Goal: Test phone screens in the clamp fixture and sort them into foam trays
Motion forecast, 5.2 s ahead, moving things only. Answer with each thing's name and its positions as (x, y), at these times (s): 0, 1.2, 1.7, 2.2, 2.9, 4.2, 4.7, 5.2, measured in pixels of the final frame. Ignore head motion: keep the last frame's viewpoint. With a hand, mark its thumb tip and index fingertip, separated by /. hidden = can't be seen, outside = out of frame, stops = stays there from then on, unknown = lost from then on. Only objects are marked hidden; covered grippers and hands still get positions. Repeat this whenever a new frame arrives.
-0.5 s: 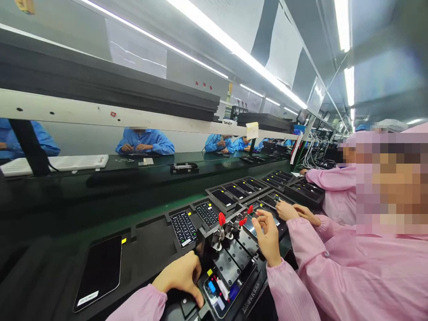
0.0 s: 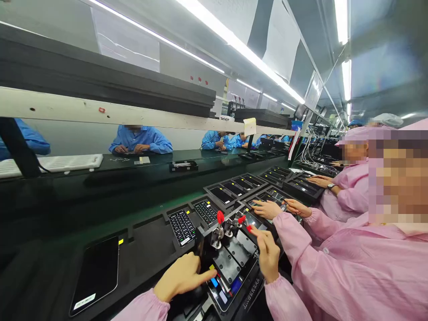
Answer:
phone screen with yellow tab: (226, 284) (226, 287) (227, 288) (226, 286) (226, 287) (225, 285) (217, 299) outside
black sliding fixture carriage: (239, 295) (239, 295) (239, 295) (239, 295) (239, 295) (237, 298) (229, 312) outside
red toggle clamp lever: (250, 228) (243, 228) (243, 228) (242, 228) (242, 226) (242, 223) (247, 204) (247, 204)
left hand: (215, 272)/(197, 280) (216, 272)/(199, 278) (215, 272)/(198, 279) (215, 272)/(199, 280) (216, 274)/(199, 279) outside/(206, 271) outside/(196, 279) outside
right hand: (259, 235)/(250, 230) (248, 222)/(241, 233) (245, 224)/(240, 235) (245, 224)/(241, 237) (245, 224)/(241, 238) (245, 225)/(240, 235) (269, 220)/(266, 235) outside

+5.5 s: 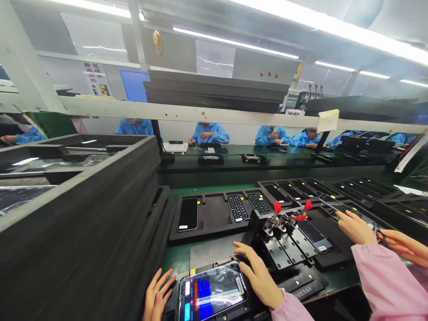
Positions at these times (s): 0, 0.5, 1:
phone screen with yellow tab: (211, 292) (211, 292) (199, 304)
left hand: (155, 282)/(161, 269) (159, 285)/(164, 268) (156, 298)/(162, 276)
right hand: (241, 267)/(235, 260) (240, 277)/(223, 258) outside/(192, 268)

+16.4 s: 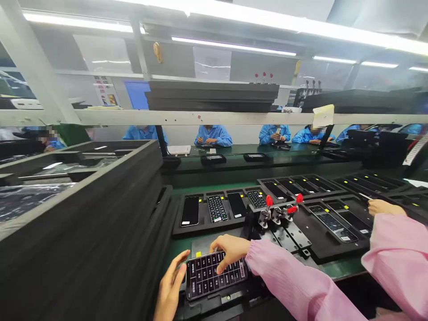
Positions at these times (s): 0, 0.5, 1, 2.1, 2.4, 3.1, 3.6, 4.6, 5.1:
phone screen with yellow tab: (215, 273) (218, 277) (219, 277) (249, 266) stops
black sliding fixture carriage: (219, 300) (219, 300) (225, 300) (260, 286) (260, 286) (257, 282) stops
red toggle clamp lever: (269, 201) (269, 201) (269, 201) (269, 201) (272, 206) (267, 228) stops
left hand: (183, 264)/(187, 253) (201, 256)/(204, 260) (201, 257)/(204, 260) (233, 258)/(231, 261) (230, 249)/(229, 252) (228, 255)/(230, 240) (228, 254)/(231, 240) stops
right hand: (218, 279)/(212, 262) (226, 253)/(219, 232) (240, 253)/(226, 236) (276, 210)/(274, 205) (269, 212)/(267, 198) (244, 292)/(245, 271) (233, 307)/(236, 278) (281, 290)/(277, 288) (287, 290)/(286, 287)

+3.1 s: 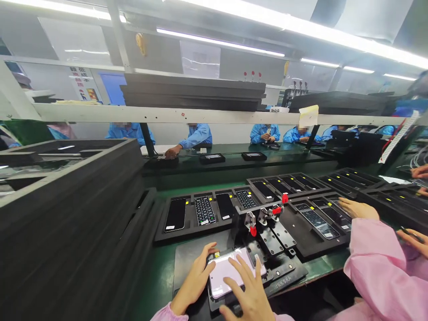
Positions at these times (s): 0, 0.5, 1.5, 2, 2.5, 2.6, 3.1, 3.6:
right hand: (227, 301)/(229, 279) (215, 320)/(220, 287) (265, 297)/(261, 295) (272, 295)/(271, 293) (275, 287)/(272, 286) (274, 284)/(272, 282) (274, 281)/(272, 278) (266, 254)/(265, 251)

